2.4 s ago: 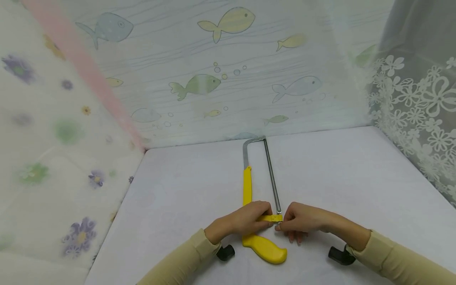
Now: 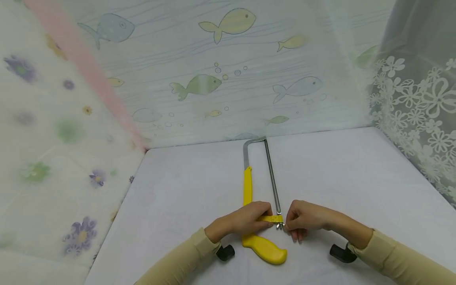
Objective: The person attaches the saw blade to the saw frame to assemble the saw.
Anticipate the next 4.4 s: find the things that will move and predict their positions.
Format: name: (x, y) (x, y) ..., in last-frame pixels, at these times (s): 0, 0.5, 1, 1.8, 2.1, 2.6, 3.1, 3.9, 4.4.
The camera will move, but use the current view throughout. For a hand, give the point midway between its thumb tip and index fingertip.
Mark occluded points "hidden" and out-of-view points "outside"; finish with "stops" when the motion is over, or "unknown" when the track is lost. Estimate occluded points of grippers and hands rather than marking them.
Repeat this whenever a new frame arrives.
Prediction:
right hand: (286, 233) (287, 233) (286, 233) (279, 230) (280, 226) (280, 229) stops

